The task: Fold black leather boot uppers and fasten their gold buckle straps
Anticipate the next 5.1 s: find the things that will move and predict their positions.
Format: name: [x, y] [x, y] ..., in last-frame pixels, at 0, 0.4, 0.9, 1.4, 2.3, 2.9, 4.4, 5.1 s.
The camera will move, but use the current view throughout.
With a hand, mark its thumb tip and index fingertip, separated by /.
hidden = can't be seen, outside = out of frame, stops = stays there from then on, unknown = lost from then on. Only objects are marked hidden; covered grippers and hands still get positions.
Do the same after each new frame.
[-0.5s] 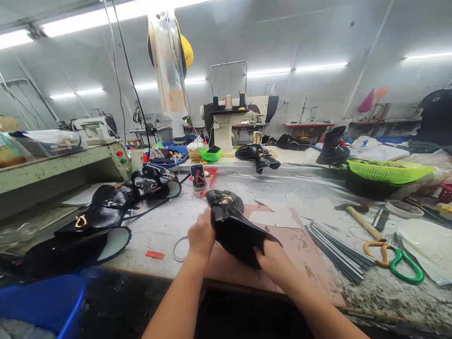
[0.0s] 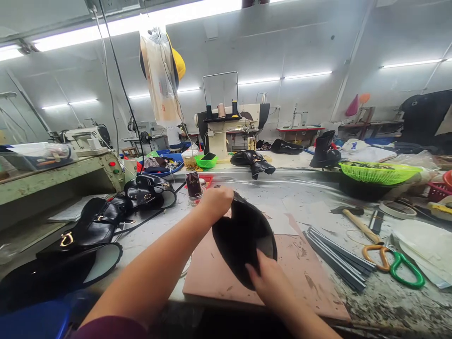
black leather boot upper with gold buckle: [242, 234] [242, 233] [253, 229] [242, 234] [238, 234] [242, 235] stops
left hand: [225, 196]/[227, 197] [203, 244]/[209, 238] [240, 258]/[247, 238] [236, 253]/[230, 229] [232, 262]/[227, 268] [241, 249]/[237, 240] [228, 269]/[228, 264] [254, 336]/[252, 282]
right hand: [252, 261]/[246, 248] [248, 266]/[243, 263] [249, 262]/[244, 263] [251, 228]/[245, 222] unknown

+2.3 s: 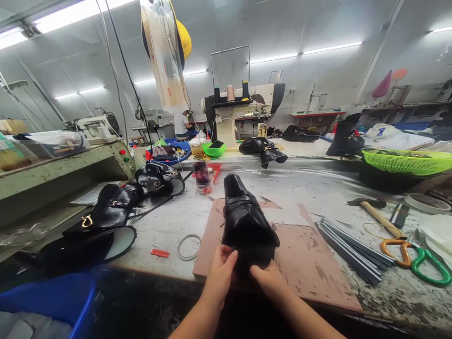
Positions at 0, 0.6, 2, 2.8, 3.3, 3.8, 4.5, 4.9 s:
black leather boot upper with gold buckle: [246, 222] [250, 223] [250, 225] [250, 223] [246, 215] [239, 225] [240, 229] [237, 233]
left hand: [240, 249]/[234, 254] [249, 237]/[245, 228] [236, 254]/[235, 250] [259, 315]/[259, 267] [260, 283]/[268, 266] [217, 270]/[223, 268] [235, 320]/[237, 264] [211, 252]/[205, 233]

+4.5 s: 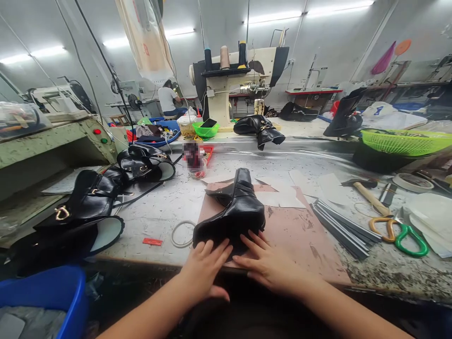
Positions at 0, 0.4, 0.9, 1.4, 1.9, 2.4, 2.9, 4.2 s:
black leather boot upper with gold buckle: [234, 215] [233, 220] [249, 224] [252, 217] [260, 210] [261, 207] [261, 207] [255, 204]
left hand: [231, 303]/[232, 249] [205, 242]/[198, 223] [271, 304]/[269, 288] [241, 253]/[246, 226] [259, 259]/[262, 244] [268, 241]/[271, 231] [269, 232]/[273, 228] [262, 260]/[256, 225]
right hand: [251, 273]/[233, 259] [240, 235]/[237, 219] [238, 264]/[222, 233] [263, 243]/[248, 228] [273, 242]/[261, 225] [287, 248]/[279, 243] [291, 241]/[283, 231] [264, 229]/[252, 221]

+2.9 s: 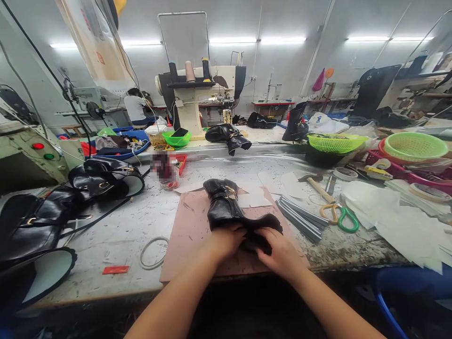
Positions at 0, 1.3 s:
left hand: [242, 237]/[246, 232] [237, 267]/[230, 232]
right hand: [261, 242]/[254, 233] [238, 235]/[227, 228]

